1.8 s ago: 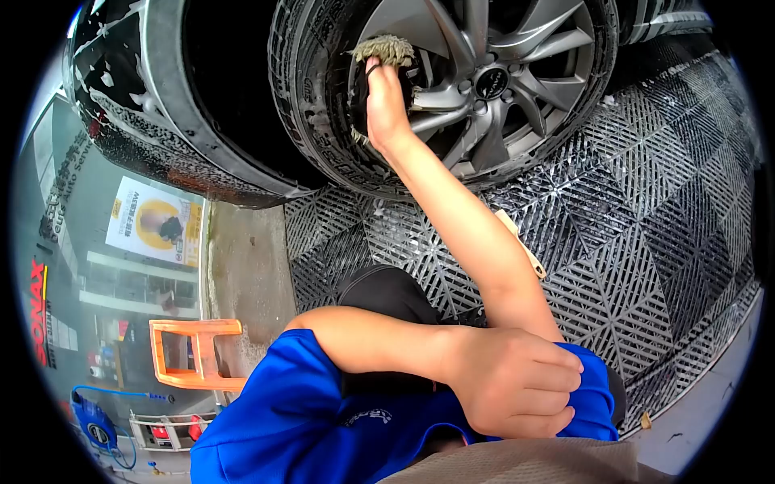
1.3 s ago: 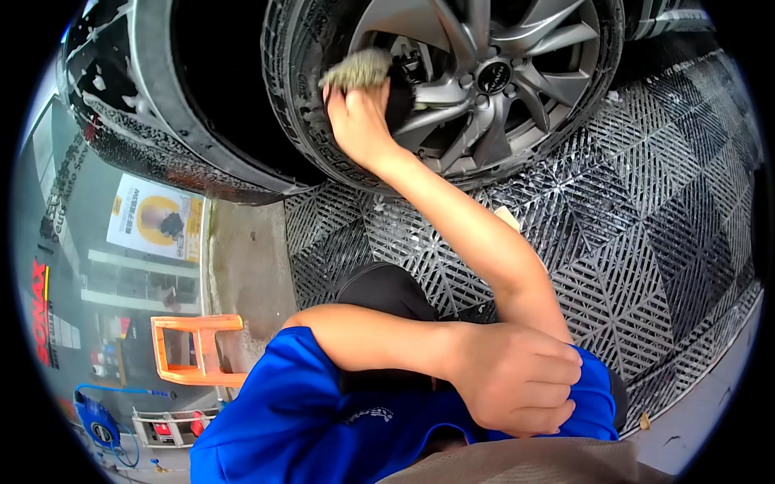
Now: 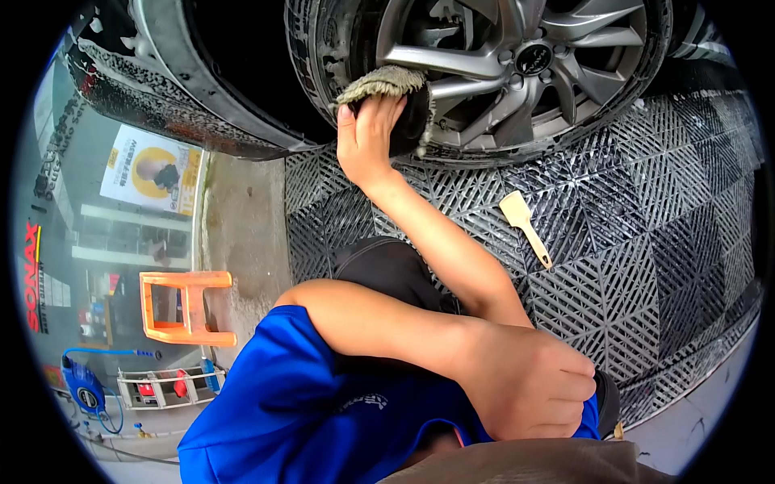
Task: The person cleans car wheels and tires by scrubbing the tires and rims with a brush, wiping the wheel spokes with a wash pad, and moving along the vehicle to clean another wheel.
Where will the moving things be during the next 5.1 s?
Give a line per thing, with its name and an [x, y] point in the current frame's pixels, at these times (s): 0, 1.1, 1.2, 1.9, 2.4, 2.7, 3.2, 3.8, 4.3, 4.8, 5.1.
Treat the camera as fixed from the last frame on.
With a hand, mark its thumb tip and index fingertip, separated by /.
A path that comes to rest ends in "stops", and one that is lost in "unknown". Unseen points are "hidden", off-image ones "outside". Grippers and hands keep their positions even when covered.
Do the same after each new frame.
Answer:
black and beige shaggy wash pad: [390, 102] [442, 105] [469, 103] [576, 98] [631, 29] [620, 27] [602, 52] [546, 60] [637, 56] [607, 76] [627, 75]
left hand: [550, 429]/[542, 410] [589, 386]/[582, 368] [588, 390]/[589, 371] [595, 379]/[610, 372] [602, 365]/[615, 356] [611, 351]/[622, 342] [590, 332]/[600, 325] [589, 339]/[598, 330] [571, 337]/[579, 327] [591, 338]/[598, 328] [590, 334]/[601, 323]
right hand: [341, 112]/[373, 83] [428, 113]/[416, 87] [451, 113]/[443, 93] [582, 108]/[597, 103] [613, 34]/[634, 23] [616, 34]/[619, 28] [583, 40]/[601, 30] [511, 45]/[553, 39] [622, 34]/[614, 35] [573, 53]/[587, 47] [615, 72]/[625, 75]

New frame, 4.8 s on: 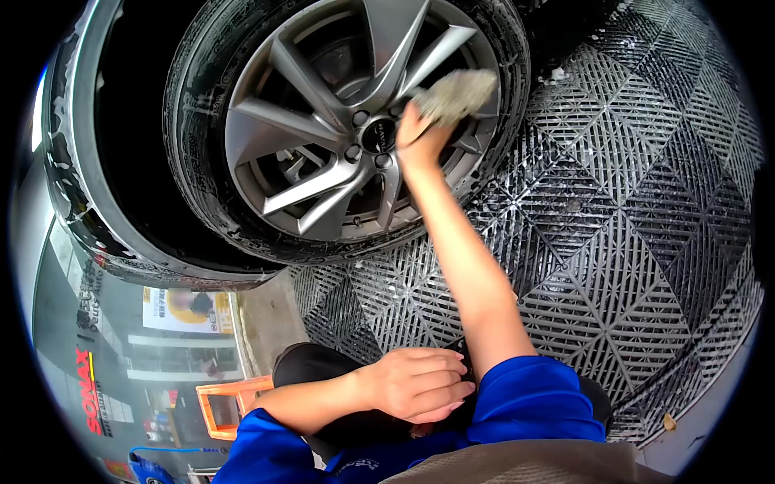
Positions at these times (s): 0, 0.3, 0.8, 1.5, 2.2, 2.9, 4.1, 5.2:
black and beige shaggy wash pad: [453, 98] [488, 73] [479, 71] [504, 75] [483, 97] [488, 131] [465, 143] [445, 156]
left hand: [453, 395]/[468, 383] [461, 390]/[475, 377] [476, 382]/[489, 371] [477, 383]/[489, 371] [485, 384]/[495, 371] [486, 400]/[492, 386] [482, 409]/[485, 396] [444, 437]/[449, 424]
right hand: [403, 107]/[418, 87] [472, 81]/[488, 74] [472, 91]/[488, 86] [484, 84]/[491, 73] [445, 100]/[453, 91] [461, 135]/[477, 126] [457, 156]/[465, 142] [448, 136]/[441, 138]

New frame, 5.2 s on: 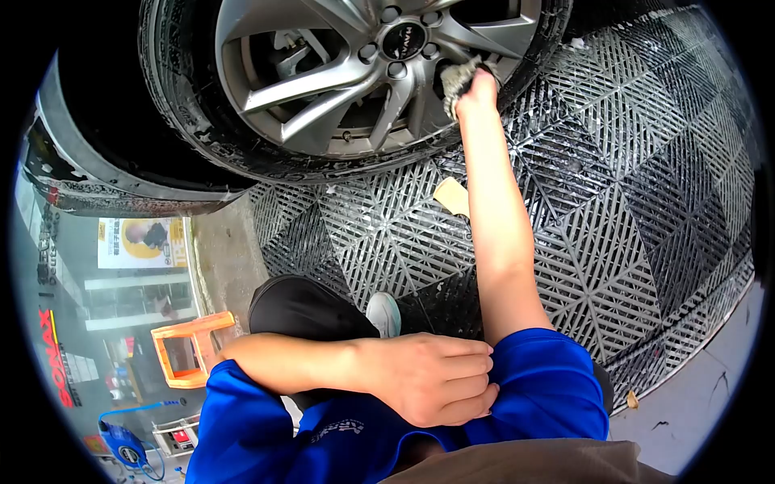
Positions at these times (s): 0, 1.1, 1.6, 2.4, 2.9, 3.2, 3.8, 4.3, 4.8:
black and beige shaggy wash pad: [461, 82] [470, 110] [425, 104] [420, 125] [403, 149] [405, 111] [397, 101] [380, 127] [348, 130]
left hand: [483, 400]/[488, 384] [452, 416]/[459, 402] [434, 436]/[441, 418] [410, 436]/[417, 413] [413, 444]/[421, 425] [405, 444]/[413, 425] [402, 441]/[409, 421] [407, 437]/[412, 417] [395, 431]/[402, 410]
right hand: [468, 64]/[462, 62] [470, 126]/[468, 90] [417, 115]/[434, 88] [409, 145]/[403, 116] [419, 152]/[415, 133] [385, 125]/[412, 106] [378, 123]/[380, 114] [373, 128]/[393, 116] [319, 140]/[332, 128]

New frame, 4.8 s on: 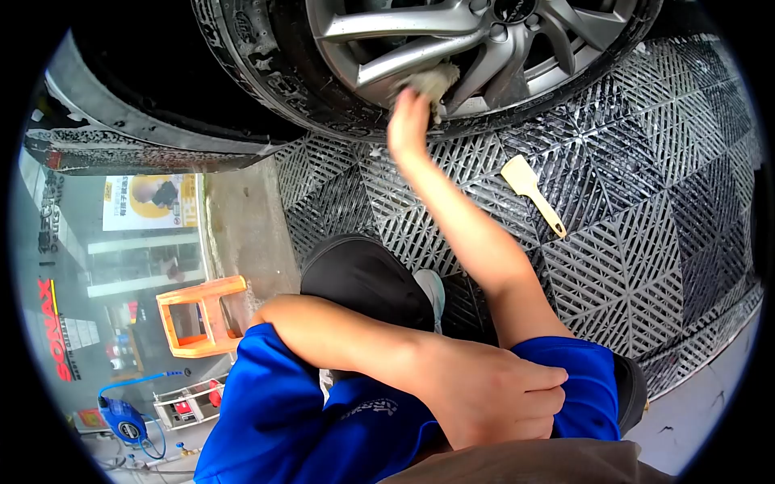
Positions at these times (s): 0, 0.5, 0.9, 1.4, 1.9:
black and beige shaggy wash pad: [429, 87] [419, 97] [439, 112] [441, 99] [440, 135]
left hand: [510, 439]/[524, 418] [524, 434]/[533, 414] [537, 426]/[534, 404] [548, 419]/[546, 399] [558, 421]/[554, 399]
right hand: [397, 92]/[406, 82] [396, 114]/[397, 115] [425, 123]/[429, 110] [426, 121]/[423, 111] [418, 149]/[423, 134]

